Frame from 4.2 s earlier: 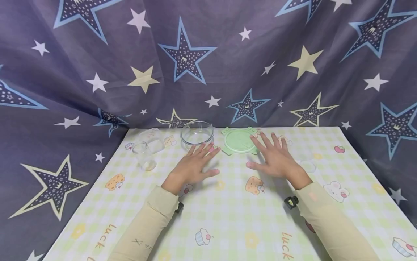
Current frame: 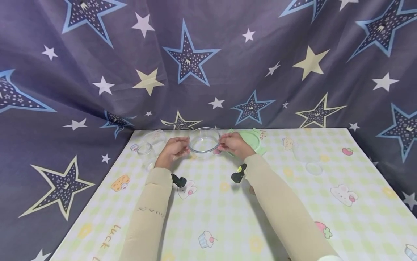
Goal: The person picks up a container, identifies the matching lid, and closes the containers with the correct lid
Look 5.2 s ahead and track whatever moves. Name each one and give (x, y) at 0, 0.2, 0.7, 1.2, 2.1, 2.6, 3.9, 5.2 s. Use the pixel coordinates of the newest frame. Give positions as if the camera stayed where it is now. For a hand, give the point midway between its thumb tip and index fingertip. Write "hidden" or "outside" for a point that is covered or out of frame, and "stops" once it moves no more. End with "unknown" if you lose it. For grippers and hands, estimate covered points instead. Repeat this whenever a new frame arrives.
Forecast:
round clear glass container: (204, 142) (205, 143) (205, 146) (208, 149) (213, 154) (218, 158) (236, 166) (246, 169)
left hand: (185, 140) (185, 141) (185, 144) (188, 147) (193, 152) (197, 156) (214, 162) (223, 164)
right hand: (214, 140) (214, 141) (215, 143) (218, 147) (224, 153) (229, 156) (249, 163) (259, 163)

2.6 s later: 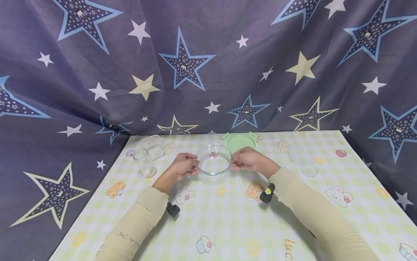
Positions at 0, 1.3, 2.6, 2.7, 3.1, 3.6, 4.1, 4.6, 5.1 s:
round clear glass container: (214, 162) (233, 169) (243, 172) stops
left hand: (194, 160) (211, 165) (219, 167) (220, 167) (215, 158) (214, 149) (218, 143) (221, 142) (222, 141)
right hand: (225, 159) (245, 166) (255, 166) (255, 164) (255, 155) (252, 147) (253, 140) stops

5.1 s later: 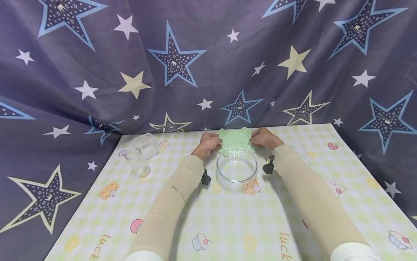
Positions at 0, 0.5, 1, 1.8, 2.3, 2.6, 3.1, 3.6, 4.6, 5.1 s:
light green snap-on lid: (236, 141) (236, 139) (236, 138) (236, 133) (236, 125) (235, 122) (234, 124) (237, 130) (239, 140) (238, 141)
left hand: (215, 138) (216, 135) (217, 134) (216, 129) (216, 123) (215, 121) (212, 127) (214, 135) (215, 142) (214, 144)
right hand: (245, 139) (245, 139) (245, 139) (246, 131) (246, 123) (246, 119) (246, 123) (248, 126) (246, 130) (245, 134)

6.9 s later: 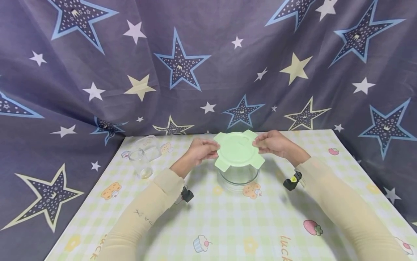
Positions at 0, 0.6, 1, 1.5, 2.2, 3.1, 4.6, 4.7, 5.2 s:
light green snap-on lid: (237, 150) (236, 160) (237, 164) stops
left hand: (214, 146) (213, 156) (214, 160) (215, 161) (215, 163) (215, 163) (223, 183) stops
right hand: (247, 144) (247, 155) (248, 159) (249, 160) (249, 160) (249, 160) (248, 181) stops

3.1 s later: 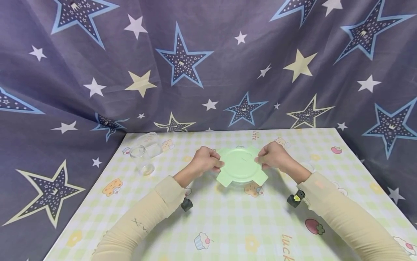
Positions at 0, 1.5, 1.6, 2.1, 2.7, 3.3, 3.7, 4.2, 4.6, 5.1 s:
left hand: (217, 161) (225, 181) stops
right hand: (251, 159) (250, 179) stops

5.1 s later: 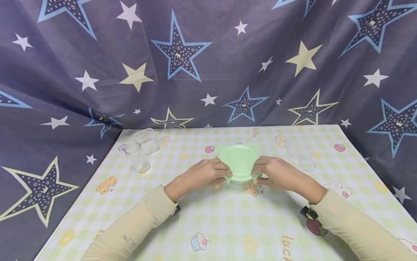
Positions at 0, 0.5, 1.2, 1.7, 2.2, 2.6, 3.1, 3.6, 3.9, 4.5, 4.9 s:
left hand: (222, 177) (223, 178) (224, 175) (223, 152) stops
right hand: (249, 178) (249, 178) (242, 169) (244, 152) (245, 149) stops

